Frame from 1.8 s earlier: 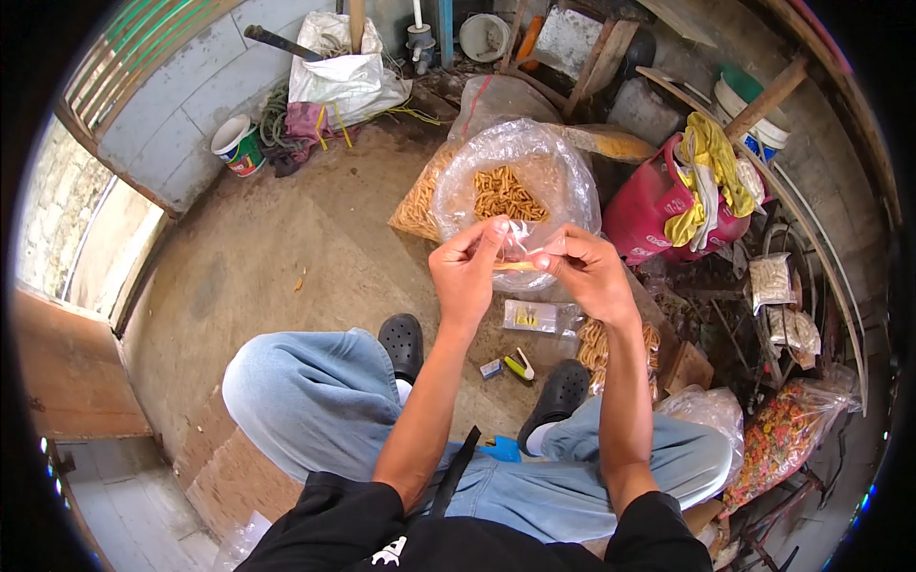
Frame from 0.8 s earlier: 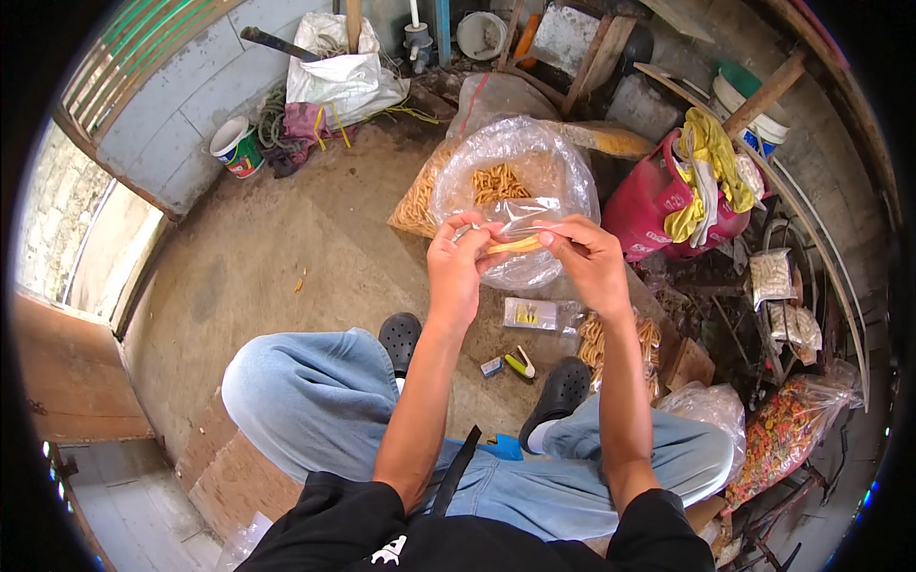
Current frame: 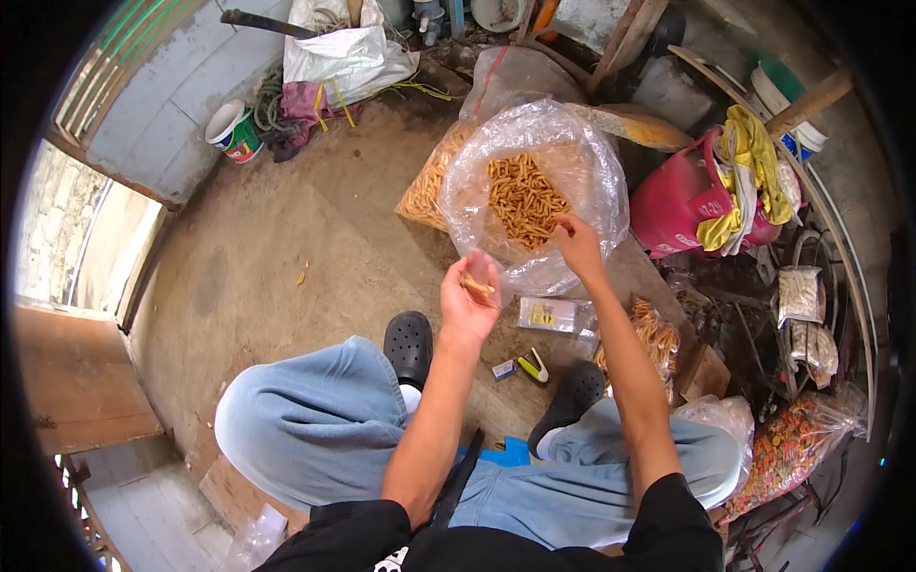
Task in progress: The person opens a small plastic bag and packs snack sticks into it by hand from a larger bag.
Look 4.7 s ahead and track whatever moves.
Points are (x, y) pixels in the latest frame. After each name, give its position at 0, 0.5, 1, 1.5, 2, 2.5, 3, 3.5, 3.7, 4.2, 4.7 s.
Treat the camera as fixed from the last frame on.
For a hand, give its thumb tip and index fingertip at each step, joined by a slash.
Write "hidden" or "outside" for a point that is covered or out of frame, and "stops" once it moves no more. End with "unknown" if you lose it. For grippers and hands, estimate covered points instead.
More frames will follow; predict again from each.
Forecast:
small clear plastic bag: (479, 277) (492, 276) (502, 263) (506, 254) (509, 268) (511, 274) (507, 272) (495, 275) (498, 269) (477, 280) (499, 282)
golden snack stick: (478, 286) (488, 282) (500, 271) (500, 266) (501, 279) hidden hidden hidden hidden hidden hidden
few golden snack sticks: hidden hidden (554, 195) (569, 254) (558, 268) (522, 309) (539, 280) (495, 283) (502, 277) hidden hidden
left hand: (461, 258)/(468, 254) (474, 258)/(487, 255) (478, 251)/(491, 247) (466, 249)/(479, 243) (474, 257)/(493, 249) (466, 264)/(494, 247) (469, 263)/(497, 250) (466, 258)/(503, 240) (474, 261)/(510, 247) (458, 273)/(470, 258) (480, 276)/(498, 262)
right hand: (559, 222)/(558, 215) (492, 208)/(490, 204) (565, 205)/(564, 196) (582, 275)/(590, 246) (561, 292)/(572, 260) (560, 318)/(567, 300) (568, 297)/(581, 281) (519, 310)/(522, 287) (525, 300)/(528, 281) (579, 238)/(577, 233) (534, 226)/(527, 220)

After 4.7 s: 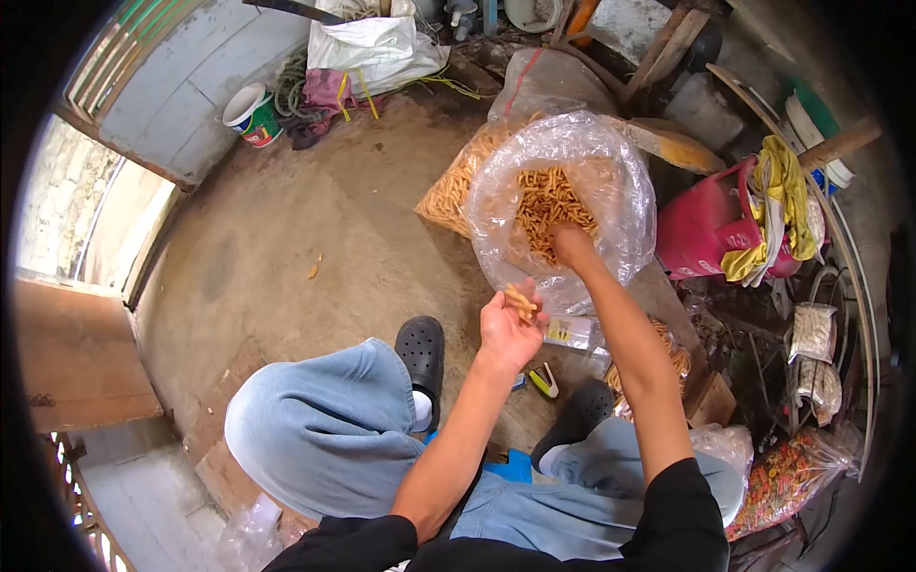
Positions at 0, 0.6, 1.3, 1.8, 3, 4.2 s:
small clear plastic bag: (521, 300) (537, 285) (577, 298) (591, 309) (575, 333) (541, 297)
few golden snack sticks: hidden (579, 235) (653, 326) (620, 313) hidden hidden
left hand: (502, 292)/(522, 279) (511, 277)/(526, 277) (543, 291)/(567, 284) (556, 308)/(582, 294) (549, 301)/(562, 307) (521, 279)/(535, 276)
right hand: (559, 240)/(551, 233) (588, 233)/(589, 227) (693, 333)/(696, 314) (651, 334)/(655, 318) (618, 340)/(615, 331) (614, 258)/(612, 252)

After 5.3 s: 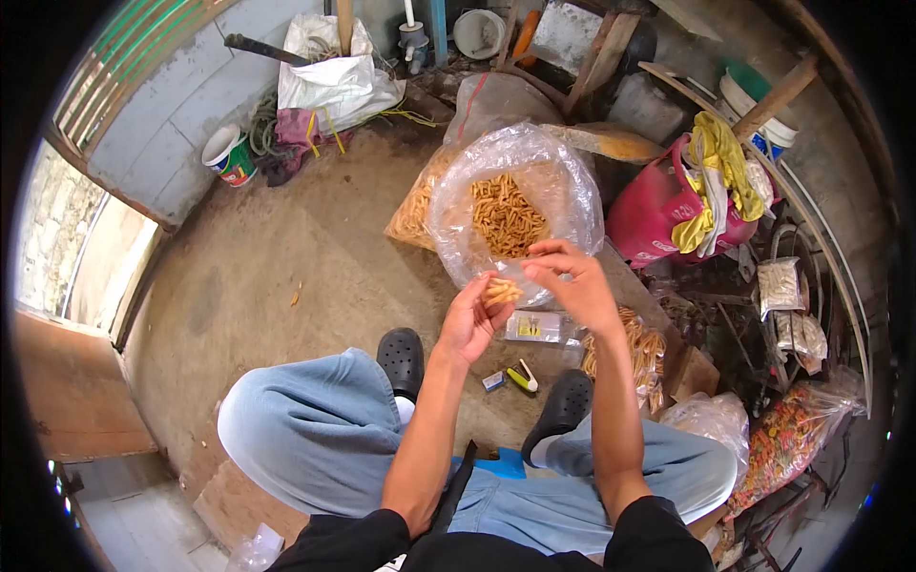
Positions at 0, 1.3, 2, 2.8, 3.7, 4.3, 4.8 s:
small clear plastic bag: (502, 289) (488, 285) (494, 283) (514, 291) (511, 292) (465, 281) (472, 276)
golden snack stick: hidden hidden (551, 249) (523, 286) hidden hidden hidden
left hand: (483, 277)/(495, 275) (469, 271)/(481, 271) (470, 269)/(485, 268) (484, 274)/(505, 272) (477, 274)/(505, 269) (446, 274)/(457, 263) (450, 266)/(461, 258)
right hand: (534, 270)/(530, 258) (539, 215)/(538, 213) (574, 244)/(571, 233) (555, 290)/(554, 270) (547, 294)/(549, 264) (587, 241)/(582, 233) (533, 237)/(530, 232)

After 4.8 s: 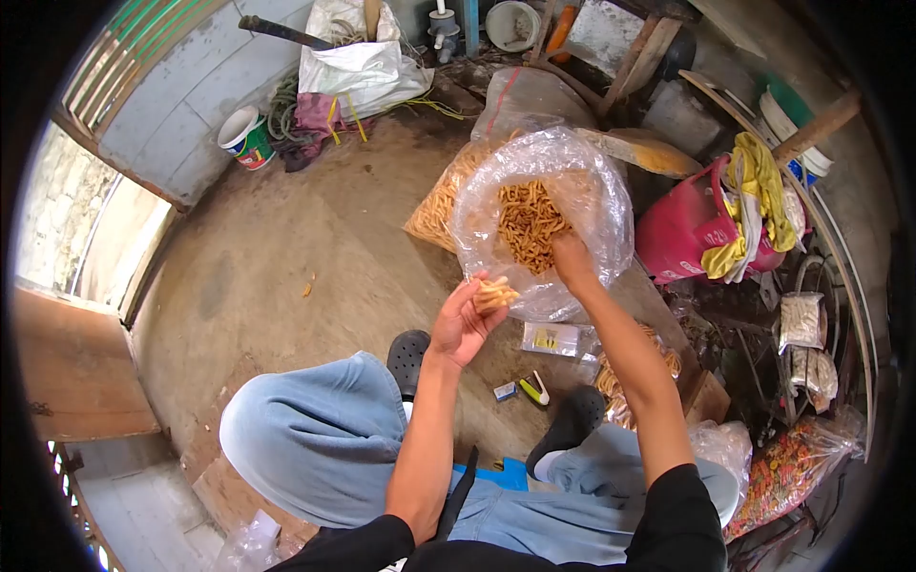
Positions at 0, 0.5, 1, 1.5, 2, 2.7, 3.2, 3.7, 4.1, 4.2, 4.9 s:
small clear plastic bag: (494, 293) (486, 291) (493, 289) (491, 290) (500, 297) (530, 324) (522, 316) (527, 320) (540, 327) (541, 327) (533, 312)
few golden snack sticks: hidden hidden hidden hidden (580, 267) (550, 310) (592, 308) (560, 334) hidden hidden hidden
left hand: (471, 280)/(484, 272) (464, 275)/(481, 271) (470, 274)/(486, 270) (468, 276)/(486, 272) (473, 281)/(493, 276) (503, 305)/(530, 303) (490, 296)/(529, 299) (492, 296)/(527, 299) (535, 337)/(540, 303) (537, 338)/(541, 304) (535, 323)/(531, 285)
right hand: (560, 248)/(556, 242) (568, 240)/(564, 238) (545, 236)/(541, 230) (549, 236)/(547, 234) (592, 257)/(589, 252) (566, 327)/(573, 316) (616, 331)/(617, 312) (590, 351)/(598, 338) (576, 322)/(582, 309) (572, 320)/(577, 306) (582, 315)/(561, 303)

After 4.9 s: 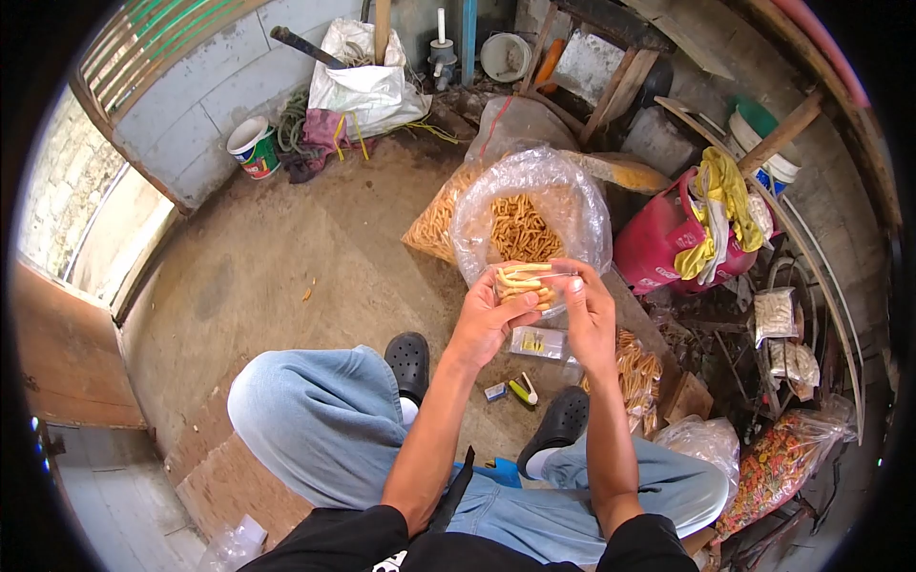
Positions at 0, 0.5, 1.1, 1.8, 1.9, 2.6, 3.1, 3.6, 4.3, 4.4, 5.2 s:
small clear plastic bag: (528, 283) (527, 280) (475, 284) (499, 287) (500, 290) (529, 304) (535, 312) (532, 320) (516, 295) (530, 300) (544, 318)
golden snack stick: hidden hidden hidden hidden hidden (596, 289) (539, 295) hidden hidden hidden hidden
left hand: (530, 293)/(525, 265) (535, 294)/(528, 265) (449, 264)/(478, 266) (472, 268)/(503, 270) (473, 271)/(503, 272) (499, 279)/(528, 280) (508, 276)/(540, 287) (538, 298)/(538, 303) (500, 275)/(512, 276) (502, 278)/(513, 277) (535, 293)/(532, 292)
right hand: (568, 279)/(551, 273) (572, 277)/(556, 267) (579, 251)/(575, 247) (549, 250)/(546, 248) (549, 251)/(547, 249) (628, 290)/(620, 281) (572, 301)/(572, 291) (555, 309)/(560, 303) (543, 294)/(539, 284) (555, 289)/(550, 280) (553, 300)/(554, 297)

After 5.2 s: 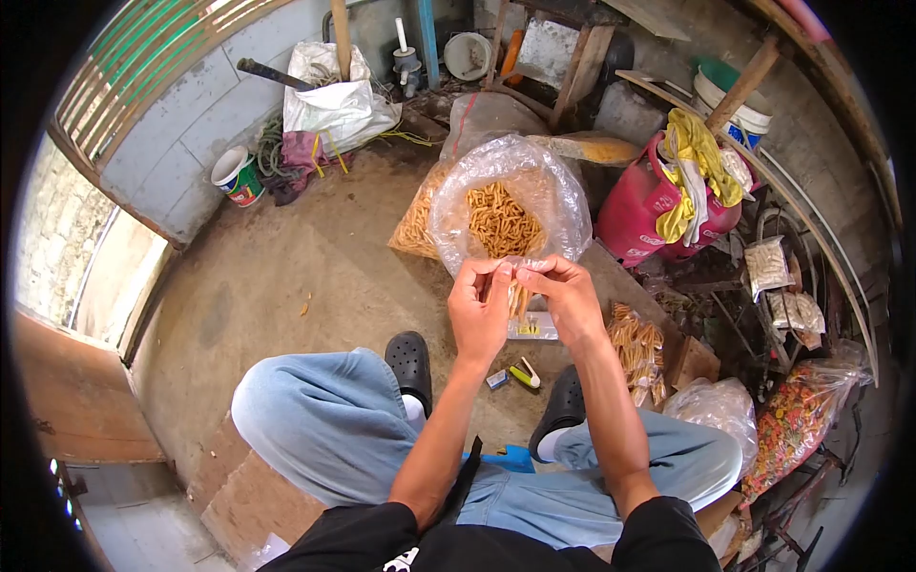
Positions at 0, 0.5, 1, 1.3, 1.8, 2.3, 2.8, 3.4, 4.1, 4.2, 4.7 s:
small clear plastic bag: (518, 290) (515, 298) (519, 293) (521, 291) (512, 284) (507, 286) (492, 280) (516, 295) stops
left hand: (505, 267)/(503, 267) (508, 268)/(514, 260) (508, 265)/(514, 263) (510, 264)/(516, 263) (511, 265)/(511, 261) (503, 261)/(504, 265) (487, 255)/(490, 257) (510, 266)/(511, 263) (507, 272)/(508, 261) (508, 272)/(513, 262) (504, 261)/(507, 253)
right hand: (524, 272)/(526, 270) (530, 274)/(531, 267) (536, 269)/(529, 258) (536, 270)/(532, 258) (531, 261)/(528, 252) (519, 271)/(516, 261) (506, 297)/(502, 259) (521, 276)/(517, 264) (532, 267)/(530, 268) stops

